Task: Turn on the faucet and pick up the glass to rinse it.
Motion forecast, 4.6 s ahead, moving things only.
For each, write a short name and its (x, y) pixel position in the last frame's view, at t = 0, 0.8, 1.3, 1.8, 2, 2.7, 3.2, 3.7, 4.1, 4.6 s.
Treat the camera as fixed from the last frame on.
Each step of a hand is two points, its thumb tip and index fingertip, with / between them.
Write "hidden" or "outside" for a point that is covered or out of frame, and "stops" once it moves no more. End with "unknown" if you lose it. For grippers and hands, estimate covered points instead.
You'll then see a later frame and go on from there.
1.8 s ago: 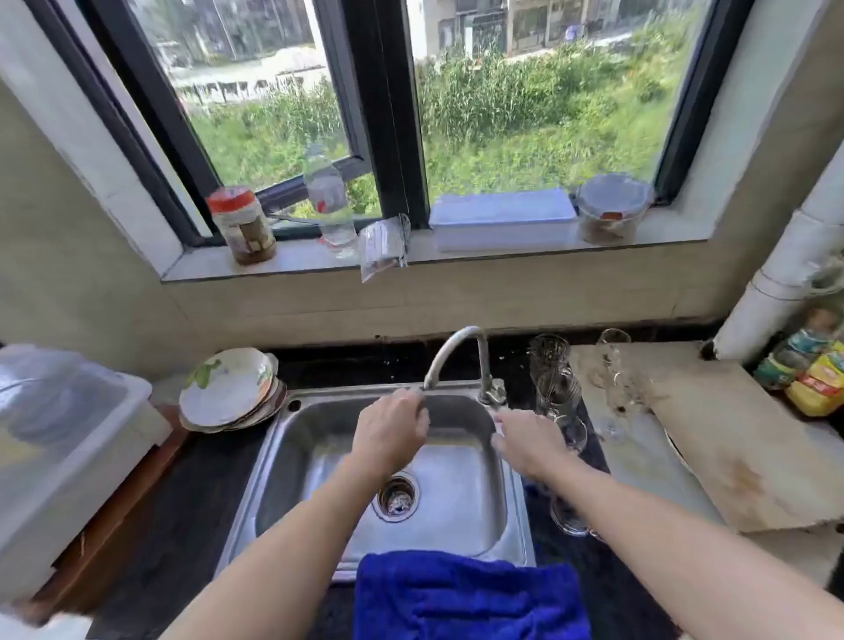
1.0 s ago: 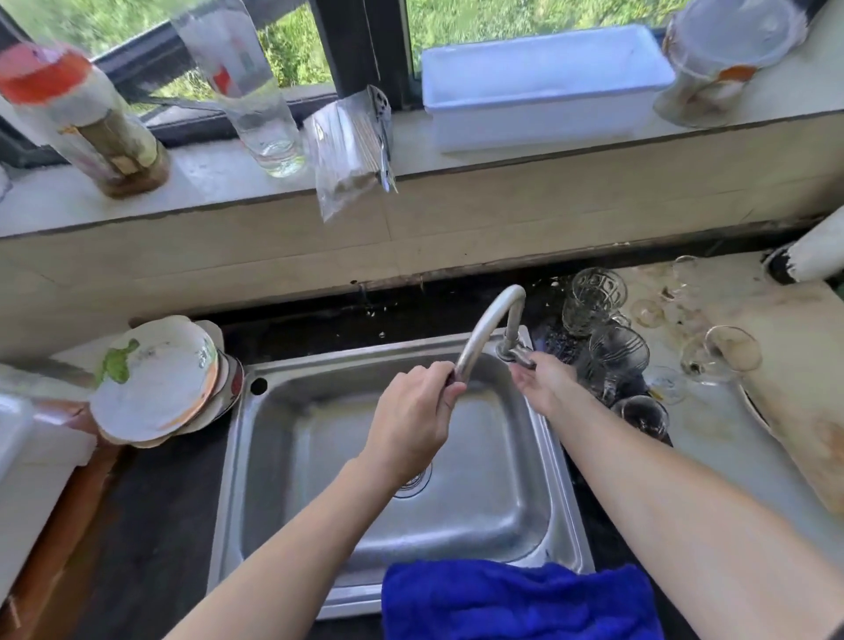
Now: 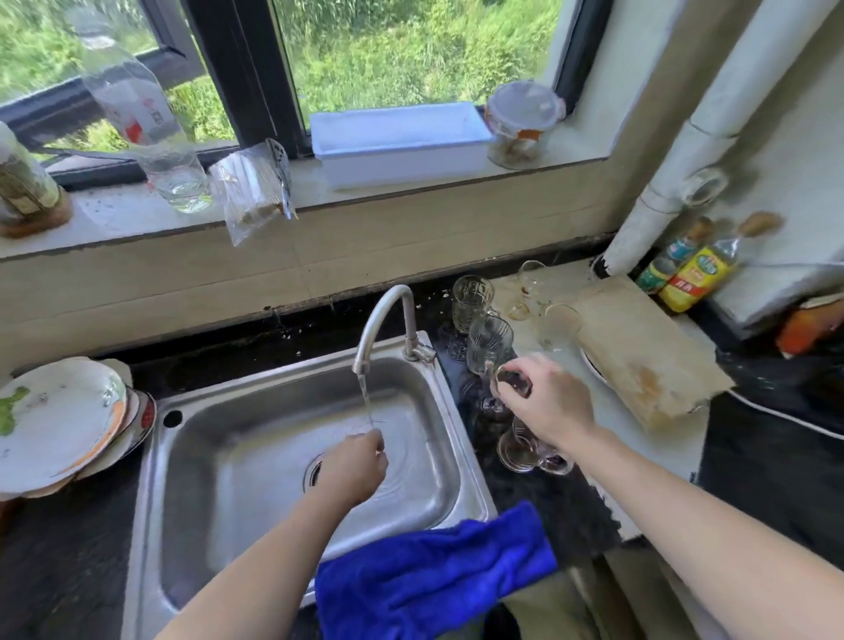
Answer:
clear glass mug with handle: (527, 449) (446, 458) (340, 457) (342, 439) (334, 437) (346, 425) (333, 424) (340, 422) (343, 421) (354, 429)
left hand: (380, 445)/(378, 444) (362, 520)/(362, 520) (314, 451)/(330, 450) (320, 431)/(340, 448) (315, 427)/(327, 428) (322, 427)/(341, 433) (310, 420)/(334, 429) (317, 418)/(345, 421) (325, 413)/(348, 425) (331, 392)/(329, 418)
right hand: (497, 383)/(500, 369) (439, 453)/(447, 395) (329, 426)/(361, 421) (360, 400)/(361, 403) (370, 407)/(369, 415) (368, 402)/(378, 402) (352, 402)/(367, 413) (365, 399)/(370, 408) (372, 404)/(376, 411) (380, 408)/(383, 414)

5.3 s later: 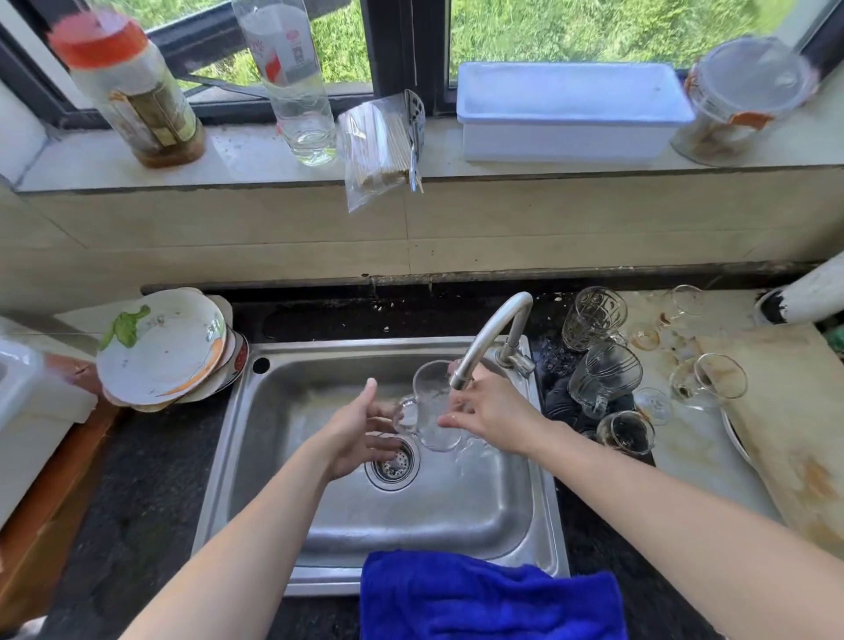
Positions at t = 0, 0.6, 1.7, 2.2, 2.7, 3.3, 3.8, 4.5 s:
clear glass mug with handle: (439, 404) (463, 403) (430, 388) (416, 389) (413, 411) (414, 398) (418, 411) (415, 407)
left hand: (379, 383)/(400, 422) (459, 369)/(466, 381) (426, 348)/(424, 372) (400, 372)/(417, 394) (413, 383)/(419, 402) (397, 382)/(418, 392) (411, 392)/(423, 420) (393, 387)/(412, 401)
right hand: (434, 422)/(453, 416) (481, 420)/(483, 417) (454, 427)/(425, 387) (429, 407)/(438, 415) (454, 427)/(441, 426) (440, 425)/(433, 421) (437, 437)/(444, 435) (430, 431)/(432, 424)

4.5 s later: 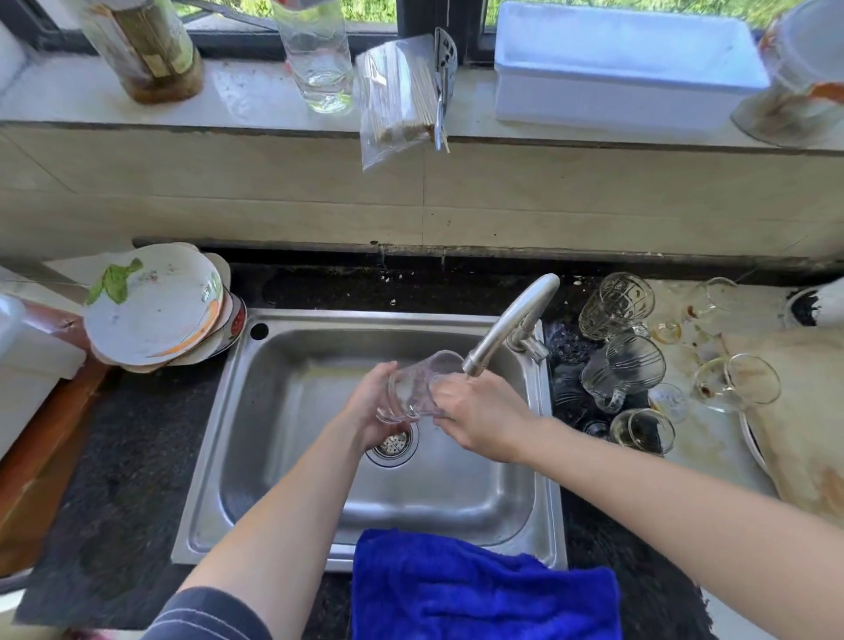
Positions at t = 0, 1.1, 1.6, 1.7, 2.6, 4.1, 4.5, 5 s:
clear glass mug with handle: (421, 388) (430, 393) (431, 390) (436, 391) (469, 425) (444, 366) (455, 392) (449, 388)
left hand: (398, 365)/(417, 381) (408, 379)/(421, 396) (401, 383)/(421, 393) (412, 390)/(424, 400) (461, 374)/(462, 371) (432, 395)/(433, 391) (422, 387)/(436, 386) (435, 390)/(444, 402)
right hand: (436, 415)/(439, 409) (431, 391)/(435, 394) (444, 394)/(464, 374) (457, 394)/(480, 365) (502, 380)/(516, 382) (451, 349)/(460, 351) (474, 345)/(466, 349) (480, 338)/(481, 344)

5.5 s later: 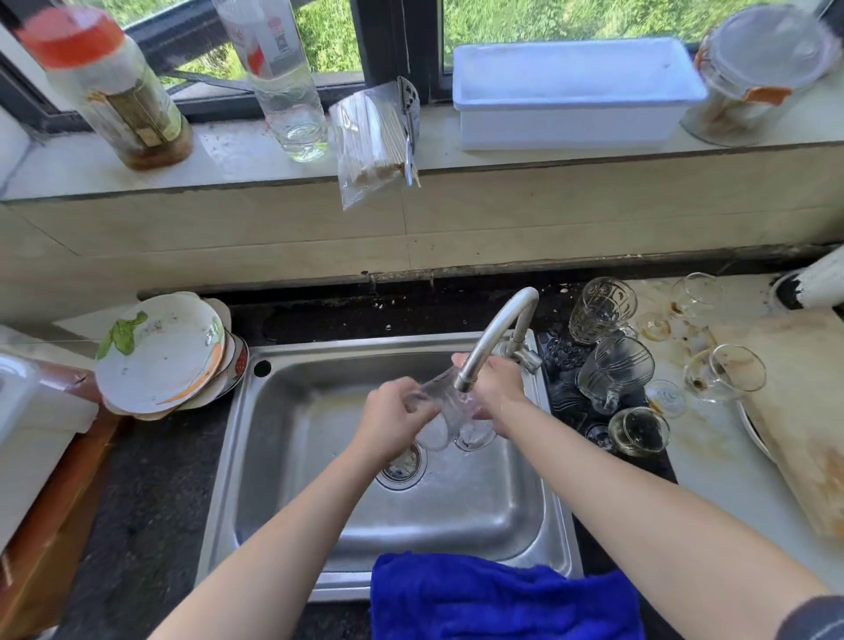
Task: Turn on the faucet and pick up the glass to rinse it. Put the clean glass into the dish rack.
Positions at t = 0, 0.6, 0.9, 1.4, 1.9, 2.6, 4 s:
clear glass mug with handle: (446, 406) (435, 399) (425, 389) (430, 411) (433, 419) (477, 400) (577, 438)
left hand: (435, 402)/(426, 413) (412, 389)/(406, 422) (401, 386)/(400, 420) (412, 414)/(410, 425) (402, 404)/(399, 420) (430, 379)/(434, 391) (520, 417)/(509, 433)
right hand: (454, 356)/(457, 368) (459, 384)/(467, 375) (451, 394)/(445, 384) (434, 369)/(435, 379) (426, 371)/(423, 374) (482, 403)/(478, 422) (576, 459)/(588, 500)

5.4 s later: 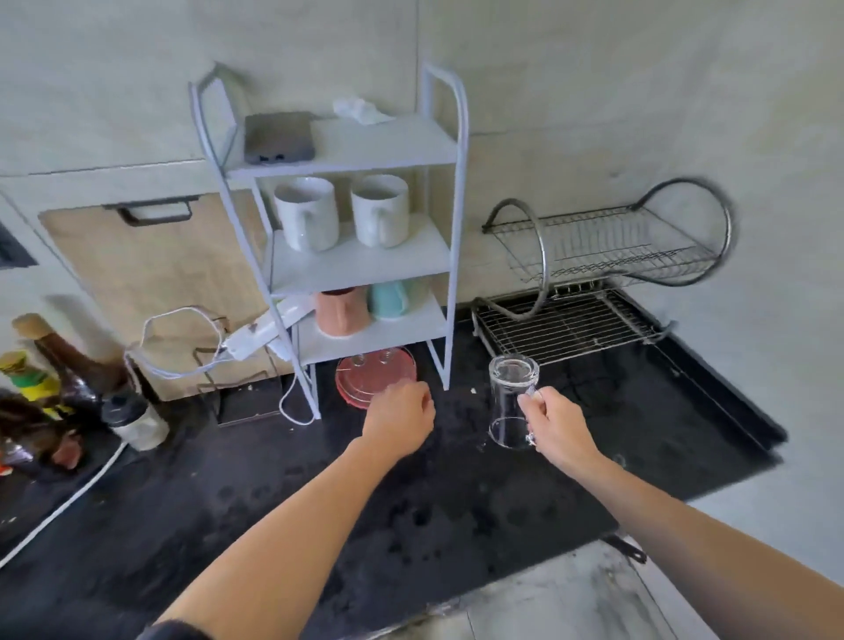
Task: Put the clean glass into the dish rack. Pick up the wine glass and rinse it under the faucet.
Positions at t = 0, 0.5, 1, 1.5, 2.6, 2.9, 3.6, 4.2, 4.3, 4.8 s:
clear glass mug with handle: (513, 400) (637, 314) (622, 269) (616, 266) hidden hidden hidden hidden hidden hidden
left hand: (427, 394)/(419, 408) (605, 274)/(601, 270) (600, 261)/(582, 282) (594, 265)/(580, 281) outside outside unknown
right hand: (523, 396)/(533, 419) (645, 306)/(644, 327) (627, 278)/(623, 291) (617, 282)/(620, 296) (236, 603)/(233, 583) outside outside unknown

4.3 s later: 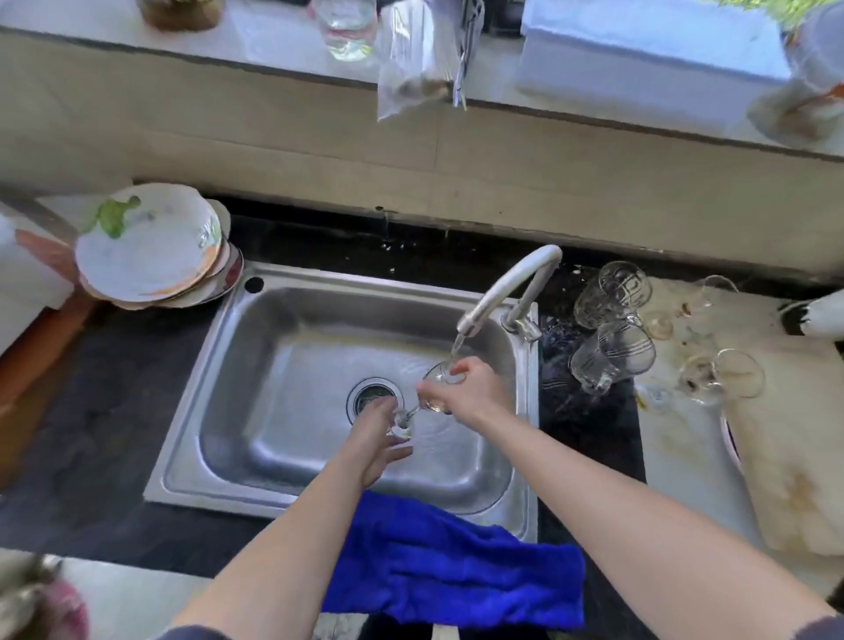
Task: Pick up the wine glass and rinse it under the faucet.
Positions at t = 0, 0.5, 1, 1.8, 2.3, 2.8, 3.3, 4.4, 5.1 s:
small stemmed wine glass: (435, 391) (431, 376) (428, 371) (430, 363) (438, 352) (432, 330) (426, 340) (429, 353) (420, 360)
left hand: (400, 402)/(404, 404) (403, 402)/(406, 403) (396, 385)/(402, 383) (418, 335)/(405, 331) (409, 374)/(415, 368) (406, 299)/(416, 300) (402, 313)/(408, 316) (402, 354)/(403, 361) (407, 333)/(396, 349)
right hand: (412, 383)/(445, 370) (427, 391)/(434, 357) (416, 375)/(431, 360) (442, 376)/(437, 354) (445, 369)/(453, 368) (447, 377)/(431, 350) (433, 374)/(420, 350) (445, 379)/(437, 360) (442, 389)/(430, 378)

